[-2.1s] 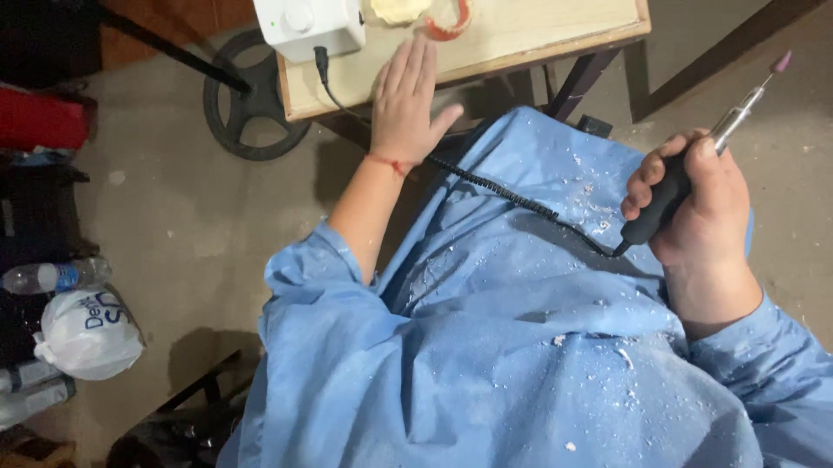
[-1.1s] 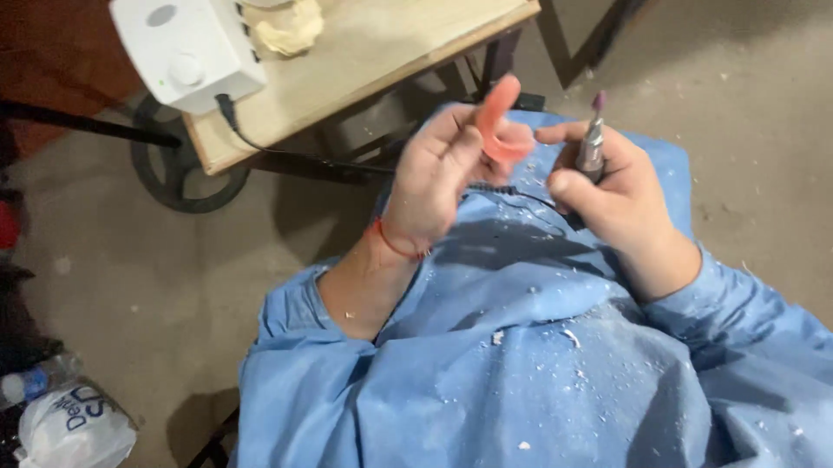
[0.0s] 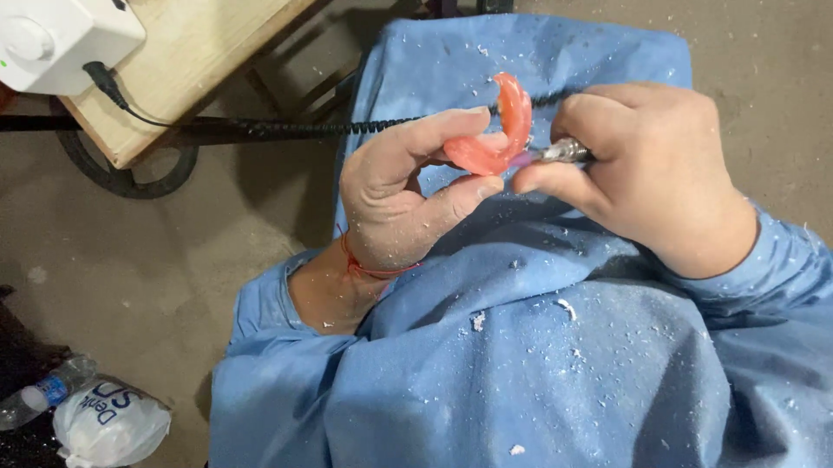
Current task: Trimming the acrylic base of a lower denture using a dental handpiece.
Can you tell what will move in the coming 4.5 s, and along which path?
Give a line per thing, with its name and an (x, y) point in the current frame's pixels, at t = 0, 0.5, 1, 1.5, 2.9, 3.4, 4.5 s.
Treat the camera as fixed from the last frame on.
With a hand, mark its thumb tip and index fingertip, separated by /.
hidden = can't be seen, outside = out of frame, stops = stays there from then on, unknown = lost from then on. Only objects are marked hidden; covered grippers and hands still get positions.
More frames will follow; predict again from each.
pink lower denture: (505, 147) (499, 148) (499, 139) (499, 141) (495, 151) (488, 142) (461, 137)
corded dental handpiece with purple bur: (579, 151) (574, 145) (572, 142) (574, 140) (611, 138) (566, 141) (583, 131)
left hand: (496, 180)/(479, 122) (508, 171)/(488, 125) (516, 165)/(491, 129) (510, 164)/(491, 128) (518, 192)/(497, 84) (499, 155)/(489, 104) (479, 162)/(450, 130)
right hand: (518, 183)/(591, 156) (513, 173)/(601, 154) (509, 164)/(603, 151) (510, 157)/(599, 146) (539, 159)/(543, 144) (510, 161)/(589, 143) (524, 156)/(598, 132)

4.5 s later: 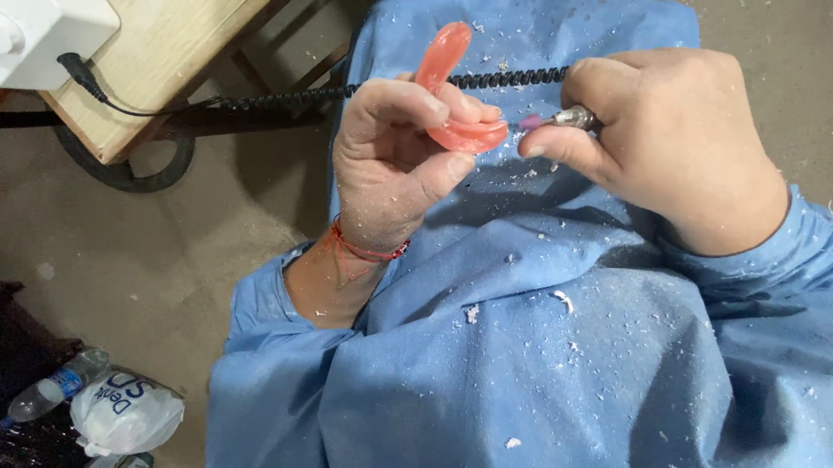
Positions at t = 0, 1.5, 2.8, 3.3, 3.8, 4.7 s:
pink lower denture: (449, 130) (504, 140) (499, 139) (505, 139) (473, 129) (480, 136)
corded dental handpiece with purple bur: (584, 118) (569, 120) (564, 115) (600, 114) (592, 144) (546, 156)
left hand: (470, 155)/(438, 122) (502, 178)/(465, 127) (503, 170)/(480, 135) (470, 147)/(464, 100) (518, 167)/(492, 149) (502, 198)/(500, 179)
right hand: (522, 146)/(601, 119) (525, 155)/(571, 124) (522, 142)/(550, 120) (541, 145)/(531, 104) (524, 170)/(521, 139) (522, 201)/(535, 164)

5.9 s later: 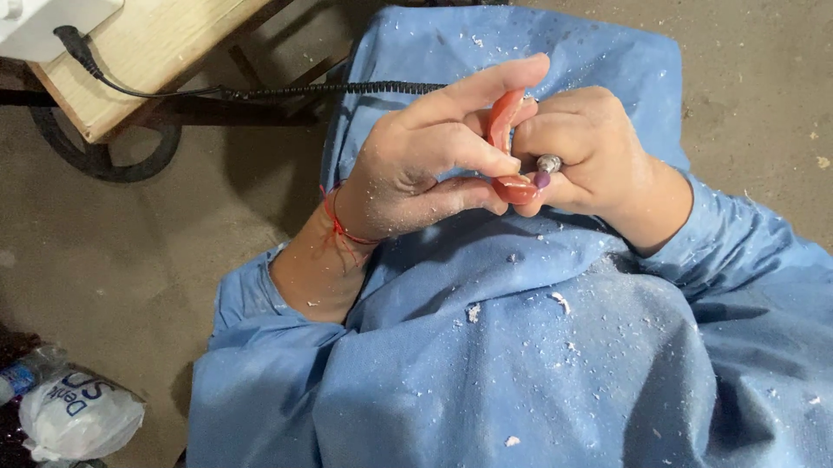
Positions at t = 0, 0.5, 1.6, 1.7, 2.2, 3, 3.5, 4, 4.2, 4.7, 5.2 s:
pink lower denture: (501, 140) (499, 139) (494, 188) (495, 188) (503, 185) (515, 157) (516, 153) (514, 151) (516, 151) (517, 150) (520, 144)
corded dental handpiece with purple bur: (549, 162) (551, 161) (539, 161) (540, 160) (545, 159) (563, 143) (560, 135) (563, 136) (567, 137) (555, 134) (561, 133)
left hand: (512, 196)/(510, 179) (512, 194)/(510, 174) (504, 203)/(500, 180) (505, 203)/(501, 180) (513, 195)/(511, 171) (534, 176)/(523, 150) (530, 167)/(518, 142) (528, 165)/(510, 143) (532, 168)/(515, 144) (528, 166)/(517, 139) (535, 159)/(520, 136)
right hand: (522, 206)/(523, 165) (526, 205)/(534, 163) (517, 201)/(533, 163) (518, 202)/(533, 162) (519, 200)/(532, 165) (532, 168)/(548, 141) (534, 150)/(535, 146) (531, 153)/(550, 136) (530, 149)/(551, 132) (534, 154)/(532, 155) (539, 145)/(538, 148)

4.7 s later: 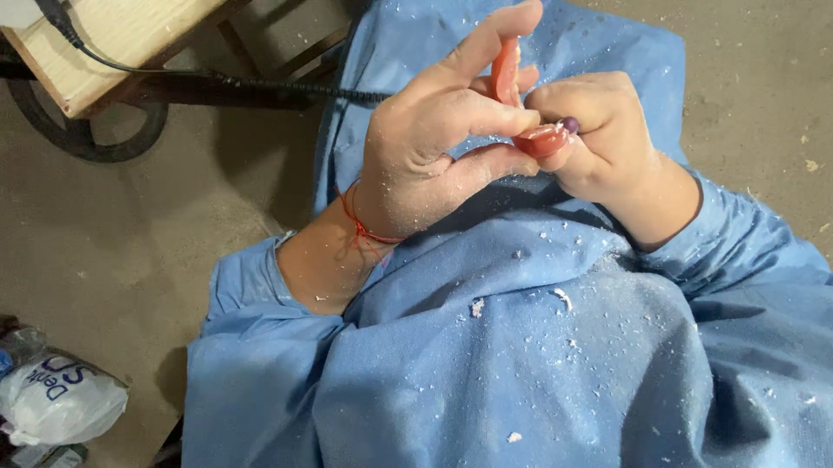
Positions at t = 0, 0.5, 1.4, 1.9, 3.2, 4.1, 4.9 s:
pink lower denture: (534, 140) (538, 134) (535, 129) (535, 132) (551, 127) (546, 136) (547, 150)
corded dental handpiece with purple bur: (570, 125) (577, 124) (583, 107) (585, 117) (595, 100) (580, 126) (583, 122)
left hand: (544, 158)/(536, 128) (552, 150)/(539, 126) (547, 149)/(531, 120) (542, 149)/(530, 124) (544, 160)/(540, 112) (535, 157)/(551, 120) (539, 171)/(553, 138)
right hand: (550, 145)/(543, 147) (557, 136)/(550, 139) (556, 137)/(564, 116) (552, 124)/(571, 114) (582, 112)/(563, 111) (556, 151)/(574, 129) (557, 170)/(560, 126)

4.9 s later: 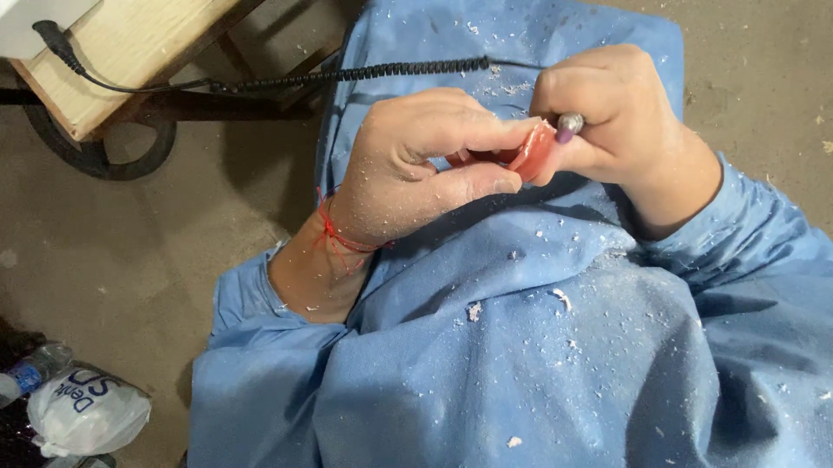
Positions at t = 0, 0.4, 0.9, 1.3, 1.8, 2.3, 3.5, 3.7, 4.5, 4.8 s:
pink lower denture: (530, 153) (512, 131) (502, 125) (513, 129) (518, 131) (491, 119) (504, 150) (502, 152) (500, 133) (482, 140)
corded dental handpiece with purple bur: (570, 122) (582, 110) (583, 107) (602, 113) (598, 68) (586, 71) (566, 127) (557, 127) (575, 112) (573, 103)
left hand: (524, 175)/(535, 141) (509, 164)/(511, 109) (515, 133)/(497, 118) (511, 143)/(530, 126) (519, 130)/(517, 132) (495, 127)/(508, 91) (513, 160)/(527, 133) (510, 156)/(524, 131) (507, 147)/(531, 104) (497, 143)/(504, 121)
right hand: (545, 171)/(549, 126) (528, 144)/(570, 122) (530, 110)/(568, 113) (528, 123)/(557, 111) (546, 61)/(549, 71) (550, 82)/(546, 71) (541, 160)/(557, 132) (539, 159)/(554, 140) (532, 139)/(565, 116) (516, 136)/(579, 109)

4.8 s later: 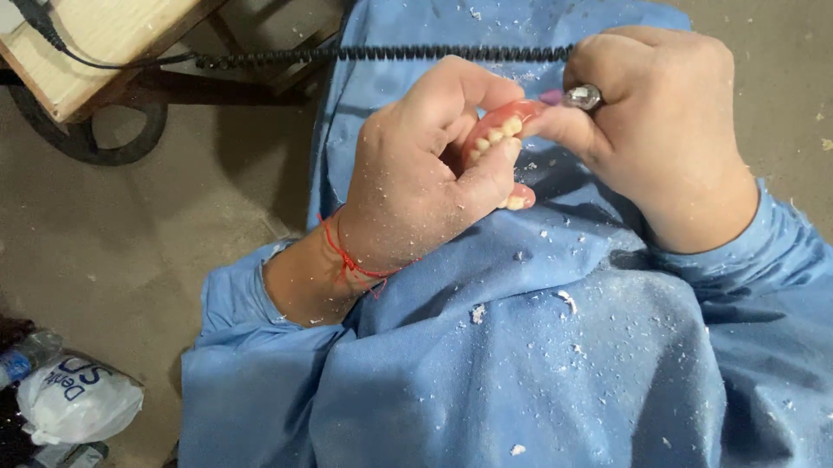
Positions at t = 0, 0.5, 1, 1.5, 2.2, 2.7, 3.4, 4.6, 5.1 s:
pink lower denture: (492, 135) (515, 145) (515, 149) (512, 153) (514, 155) (516, 161) (511, 116) (505, 117) (500, 115)
corded dental handpiece with purple bur: (586, 96) (600, 84) (577, 92) (576, 91) (568, 100) (573, 99) (595, 100) (578, 94) (582, 92)
left hand: (507, 139)/(517, 115) (512, 131)/(523, 82) (517, 126)/(524, 68) (515, 131)/(520, 75) (516, 129)/(522, 71) (516, 133)/(528, 76) (529, 142)/(518, 72) (525, 144)/(515, 72) (527, 137)/(514, 71)
right hand: (525, 130)/(591, 103) (533, 90)/(590, 91) (522, 101)/(589, 118) (520, 94)/(591, 120) (518, 98)/(577, 121) (520, 107)/(552, 111) (535, 106)/(580, 105) (518, 105)/(585, 123) (519, 107)/(583, 108)

